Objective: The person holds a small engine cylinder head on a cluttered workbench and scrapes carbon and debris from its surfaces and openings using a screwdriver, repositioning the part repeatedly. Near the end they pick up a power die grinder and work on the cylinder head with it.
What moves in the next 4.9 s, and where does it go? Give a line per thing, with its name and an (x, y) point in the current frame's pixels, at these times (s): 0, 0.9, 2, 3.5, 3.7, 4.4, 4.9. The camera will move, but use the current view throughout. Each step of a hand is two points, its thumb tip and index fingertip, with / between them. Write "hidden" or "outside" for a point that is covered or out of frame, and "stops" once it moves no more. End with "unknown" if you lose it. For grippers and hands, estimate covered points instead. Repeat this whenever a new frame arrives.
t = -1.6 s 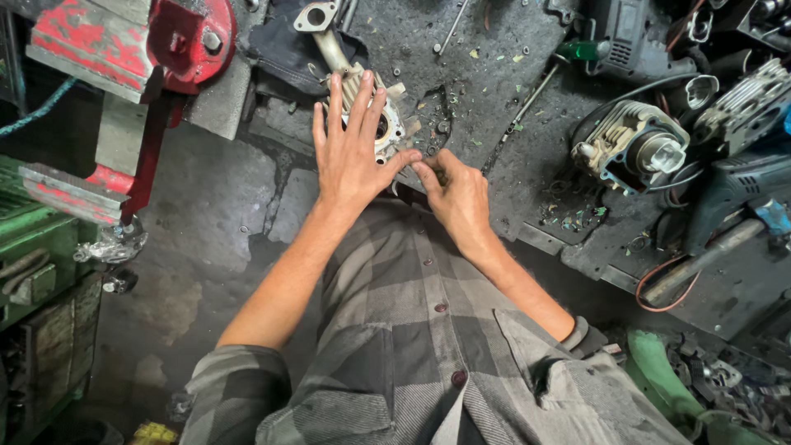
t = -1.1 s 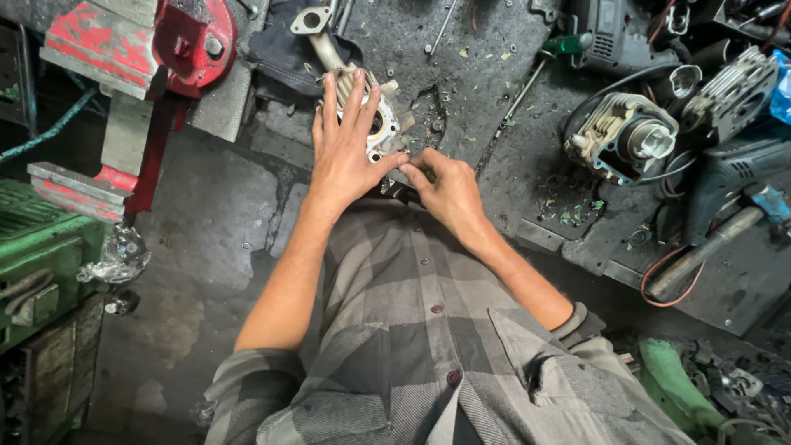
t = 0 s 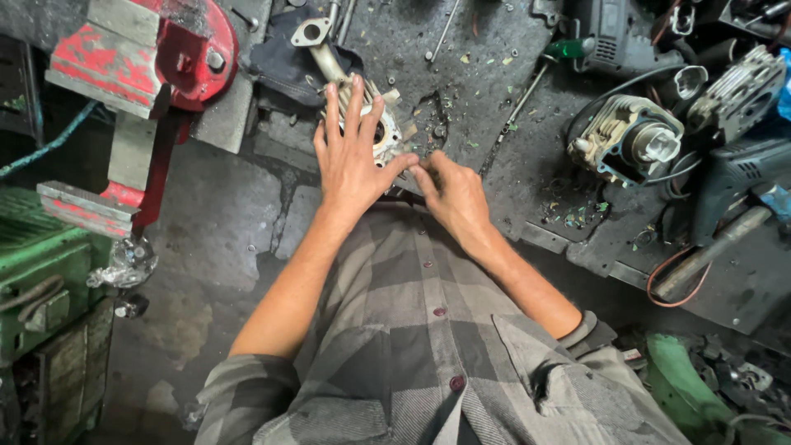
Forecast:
finned cylinder head with intake pipe: (368, 124) (369, 117) (372, 112) (375, 134) (385, 143) (406, 158) (412, 181)
yellow utility knife: hidden hidden (410, 180) (400, 158) (437, 105) (427, 119) (467, 168)
left hand: (415, 160)/(375, 95) (421, 155)/(377, 97) (413, 163)/(378, 89) (391, 132)/(378, 99) (381, 139)/(385, 119) (405, 155)/(395, 125) (399, 181)/(390, 155)
right hand: (413, 169)/(425, 169) (417, 164)/(430, 166) (416, 169)/(428, 168) (416, 170)/(434, 168) (452, 129)/(466, 135) (468, 122)/(470, 115) (499, 209)/(489, 202)

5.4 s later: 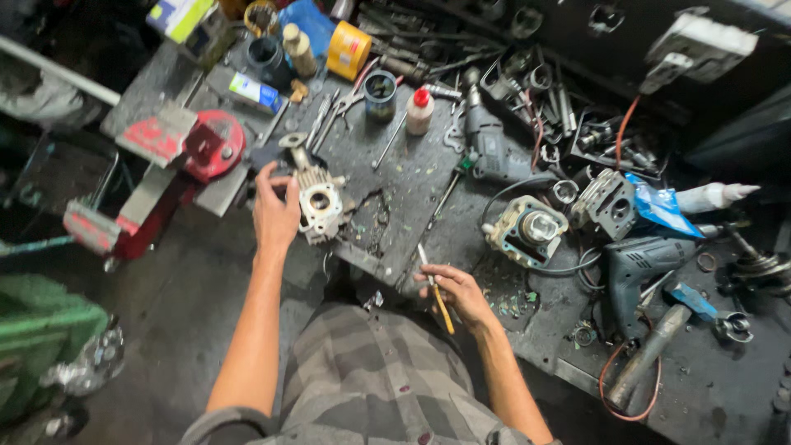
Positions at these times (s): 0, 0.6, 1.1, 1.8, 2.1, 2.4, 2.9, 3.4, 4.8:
finned cylinder head with intake pipe: (319, 200) (309, 192) (310, 189) (307, 204) (306, 208) (305, 226) (308, 225) (331, 182) (340, 179)
yellow utility knife: (436, 294) (393, 240) (426, 232) (452, 176) (449, 83) stops
green-handled screwdriver: (465, 166) (465, 166) (465, 166) (465, 166) (465, 166) (466, 167) (492, 150) (435, 193) (362, 185)
left hand: (295, 177)/(272, 157) (268, 168)/(278, 158) (268, 129)/(300, 144) (238, 151)/(266, 152) (233, 170)/(253, 165) (227, 227)/(256, 232) (291, 244)/(295, 215) (322, 202)/(312, 171) (335, 204)/(327, 175)
right hand: (435, 278)/(421, 268) (389, 204)/(381, 191) (385, 211)/(376, 211) (408, 166)/(420, 197) (434, 105)/(451, 99) (439, 156)/(447, 138) (468, 113)/(479, 110) (406, 150)/(400, 158) (344, 164)/(361, 171)

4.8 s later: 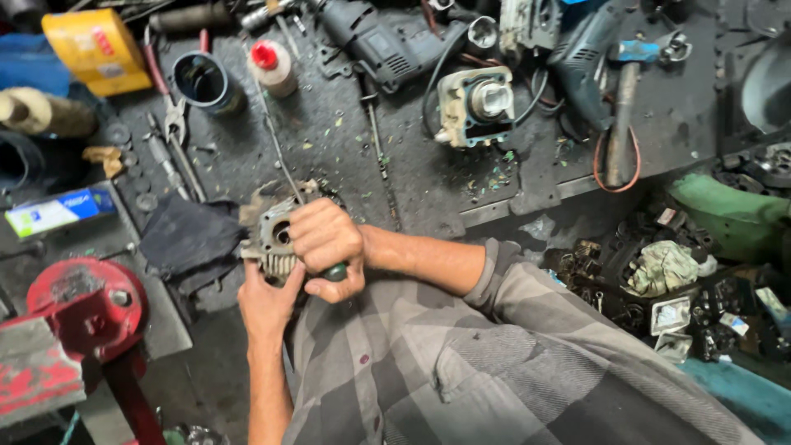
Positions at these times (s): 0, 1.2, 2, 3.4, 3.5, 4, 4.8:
finned cylinder head with intake pipe: (277, 232) (277, 232) (270, 237) (262, 238) (257, 240) (269, 231) (277, 236)
green-handled screwdriver: (311, 229) (457, 220) (423, 217) (230, 203) (222, 213) (227, 227) (269, 224)
left hand: (301, 264)/(259, 240) (295, 256)/(259, 236) (284, 265)/(243, 255) (269, 274)/(234, 262) (268, 276)/(233, 266) (287, 262)/(240, 256) (290, 267)/(252, 267)
right hand: (312, 279)/(331, 261) (437, 218)/(449, 223) (408, 215)/(407, 221) (240, 170)/(205, 185) (228, 177)/(208, 195) (206, 238)/(255, 227) (266, 225)/(293, 231)

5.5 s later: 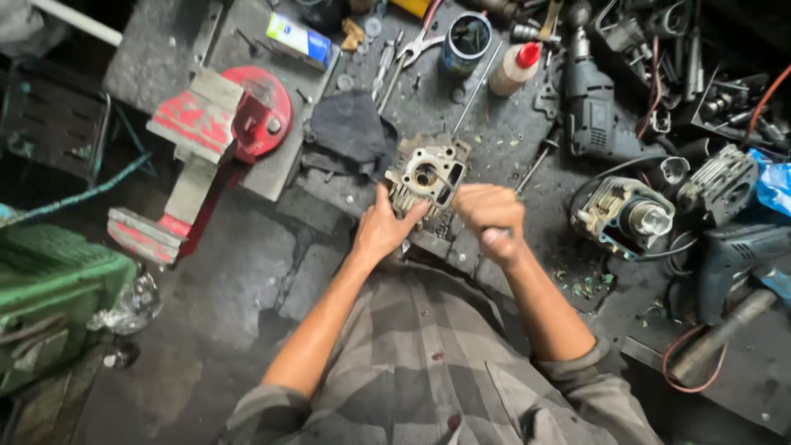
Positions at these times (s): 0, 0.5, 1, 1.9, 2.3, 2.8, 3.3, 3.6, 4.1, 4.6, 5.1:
finned cylinder head with intake pipe: (428, 176) (435, 184) (439, 183) (414, 173) (413, 165) (409, 169) (414, 165) (418, 165) stops
green-handled screwdriver: (476, 213) (513, 133) (510, 151) (428, 256) (431, 235) (472, 187) (514, 179) (524, 169) (498, 169) (533, 172) (551, 174)
left hand: (424, 205)/(378, 179) (437, 217)/(400, 187) (444, 214)/(408, 174) (420, 214)/(414, 195) (418, 206)/(426, 194) (423, 205)/(428, 204) (424, 188)/(407, 183) (429, 189)/(411, 184) stops
right hand: (501, 228)/(497, 227) (555, 87)/(522, 129) (541, 121)/(511, 148) (419, 276)/(439, 261) (426, 255)/(441, 237) (476, 213)/(473, 209) (552, 217)/(540, 218) (568, 211)/(550, 214) (560, 207)/(544, 207) (572, 198)/(539, 197) (575, 191)/(557, 195)

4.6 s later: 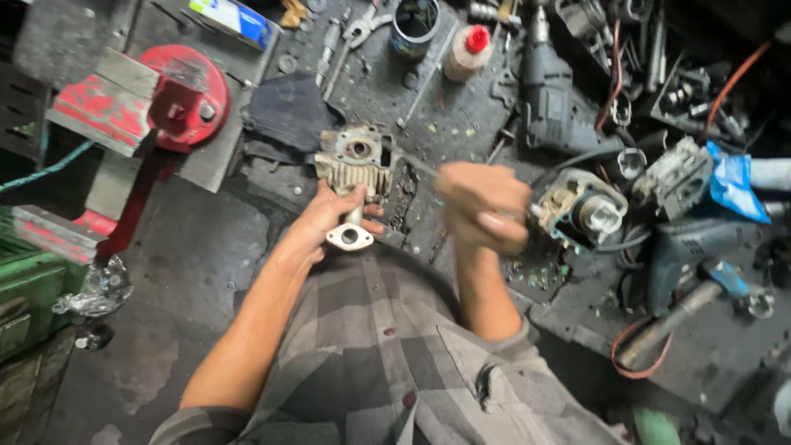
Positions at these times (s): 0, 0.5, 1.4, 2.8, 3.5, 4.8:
finned cylinder head with intake pipe: (356, 163) (358, 158) (357, 160) (361, 181) (354, 196) (329, 138)
green-handled screwdriver: (447, 180) (463, 184) (422, 151) (328, 216) (457, 239) outside
left hand: (364, 186)/(354, 179) (362, 185)/(352, 178) (363, 187)/(347, 178) (344, 240)/(317, 206) (344, 239)/(326, 215) (320, 176)/(295, 149)
right hand: (480, 213)/(457, 206) (481, 206)/(473, 205) (460, 141)/(444, 148) (310, 199)/(330, 193) (486, 229)/(456, 242) outside/(241, 23)

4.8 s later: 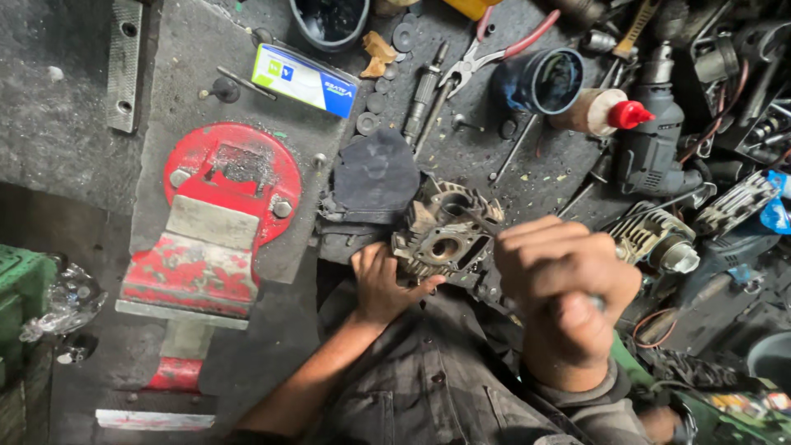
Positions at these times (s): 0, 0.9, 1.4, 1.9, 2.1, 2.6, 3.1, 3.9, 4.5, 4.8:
finned cylinder head with intake pipe: (445, 232) (448, 242) (484, 292) (521, 329) (502, 333) (480, 308) (479, 302) (478, 296) stops
green-handled screwdriver: (519, 244) (548, 422) (730, 433) outside outside outside (566, 425) (562, 420) (562, 417) (558, 408)
left hand: (443, 281)/(404, 247) (441, 293)/(410, 269) (469, 333)/(463, 307) (490, 373)/(471, 346) (446, 358)/(464, 347) (443, 341)/(445, 299) (433, 329)/(449, 290) (428, 325)/(448, 285) stops
right hand: (575, 309)/(537, 303) outside (775, 443)/(729, 429) outside outside/(738, 443) outside outside outside outside outside

